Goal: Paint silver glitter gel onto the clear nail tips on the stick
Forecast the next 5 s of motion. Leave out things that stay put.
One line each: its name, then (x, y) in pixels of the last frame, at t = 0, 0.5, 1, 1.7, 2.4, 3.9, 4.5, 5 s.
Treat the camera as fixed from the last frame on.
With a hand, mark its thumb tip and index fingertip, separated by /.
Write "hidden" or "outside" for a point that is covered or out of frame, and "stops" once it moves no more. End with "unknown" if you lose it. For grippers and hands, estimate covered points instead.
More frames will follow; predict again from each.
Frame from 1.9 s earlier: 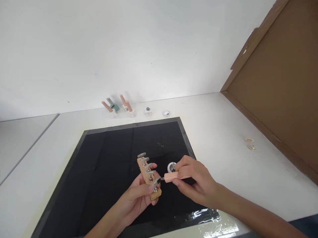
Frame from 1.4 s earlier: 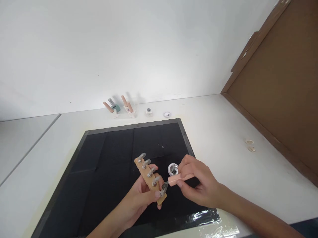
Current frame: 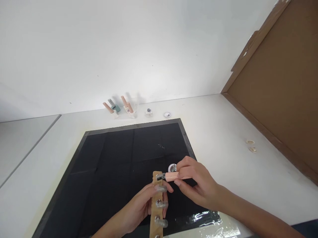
gel brush with pink cap handle: (177, 176) (179, 175) (184, 172) (185, 170) (181, 181) stops
left hand: (162, 183)/(171, 194) (164, 186)/(172, 197) (163, 188)/(173, 201) (163, 189)/(173, 201) (162, 185)/(172, 196) (165, 182)/(165, 209) (163, 184)/(169, 198) (163, 184)/(171, 196)
right hand: (179, 178)/(175, 181) (180, 176)/(181, 178) (184, 169)/(189, 174) (185, 168)/(189, 172) (182, 181)/(177, 187) (181, 181)/(186, 187) (180, 179)/(184, 187) (181, 178)/(185, 184)

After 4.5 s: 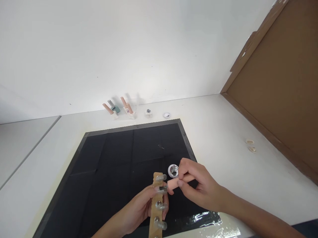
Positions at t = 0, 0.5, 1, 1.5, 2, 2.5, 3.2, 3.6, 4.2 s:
wooden stick with clear nail tips: (157, 206) (157, 206) (156, 205) (157, 204) (157, 205) (155, 206) (155, 204) (154, 198) (152, 196)
gel brush with pink cap handle: (179, 181) (180, 180) (185, 187) (179, 191) (183, 177) (184, 176) (184, 176) (183, 167) (183, 167)
left hand: (163, 185)/(169, 199) (163, 184)/(170, 197) (163, 182)/(170, 190) (163, 181)/(170, 190) (162, 184)/(172, 194) (161, 184)/(171, 194) (159, 181)/(170, 192) (155, 215)/(161, 181) (157, 202)/(161, 180)
right hand: (180, 179)/(184, 187) (181, 178)/(184, 184) (187, 185)/(192, 193) (182, 190)/(181, 201) (182, 174)/(189, 181) (183, 170)/(189, 175) (182, 170)/(188, 176) (182, 155)/(186, 164) (181, 156)/(184, 165)

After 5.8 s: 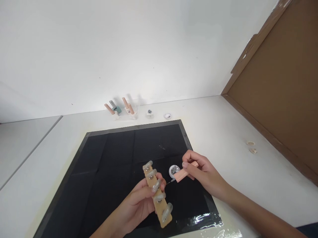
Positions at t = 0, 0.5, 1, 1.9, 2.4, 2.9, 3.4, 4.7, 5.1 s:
gel brush with pink cap handle: (184, 173) (184, 172) (185, 172) (181, 179) (180, 183) (181, 179) (179, 180) (180, 186) (180, 185)
left hand: (157, 189)/(162, 178) (157, 185)/(161, 168) (161, 184)/(167, 172) stops
right hand: (181, 161)/(186, 170) (181, 162)/(187, 170) (183, 164)/(187, 171) (181, 177)/(186, 181) (179, 181)/(184, 185) (179, 176)/(182, 177) (177, 177)/(181, 178) (184, 191)/(178, 191) (184, 191)/(176, 193)

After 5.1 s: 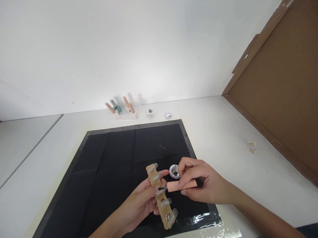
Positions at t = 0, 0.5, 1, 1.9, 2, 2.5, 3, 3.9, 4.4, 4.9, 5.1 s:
gel brush with pink cap handle: (180, 185) (180, 186) (180, 186) (180, 186) (180, 186) (182, 178) (184, 176) (184, 178) (183, 176) (184, 175) (182, 181)
right hand: (184, 190)/(176, 193) (187, 189)/(176, 199) (186, 186)/(178, 203) (186, 184)/(183, 210) (187, 183)/(184, 211) (183, 184)/(180, 182) (183, 174)/(180, 176) (181, 177)/(179, 182) (181, 174)/(179, 180) (181, 173)/(179, 179) (180, 181)/(177, 180)

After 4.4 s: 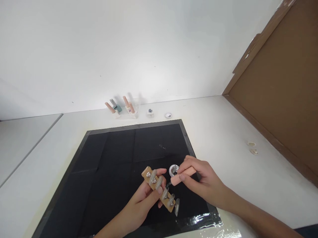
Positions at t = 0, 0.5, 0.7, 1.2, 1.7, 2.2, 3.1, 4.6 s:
gel brush with pink cap handle: (182, 176) (183, 175) (181, 180) (183, 176) (182, 176) (181, 180) (178, 179) (174, 184)
right hand: (180, 173)/(178, 179) (180, 172)/(178, 178) (179, 180)/(176, 180) (181, 174)/(179, 179) (180, 174)/(178, 179) (180, 179)/(177, 183) (178, 179)/(174, 178) (178, 187)/(165, 183)

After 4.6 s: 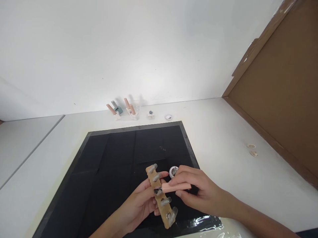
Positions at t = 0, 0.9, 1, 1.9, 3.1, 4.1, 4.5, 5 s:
gel brush with pink cap handle: (175, 187) (183, 179) (184, 182) (181, 185) (183, 183) (180, 183) (185, 180) (184, 182)
right hand: (179, 190)/(166, 187) (184, 180)/(178, 179) (184, 181)/(179, 183) (180, 184)/(178, 191) (181, 181)/(177, 184) (181, 183)/(175, 183) (182, 178)/(177, 186) (183, 181)/(177, 186)

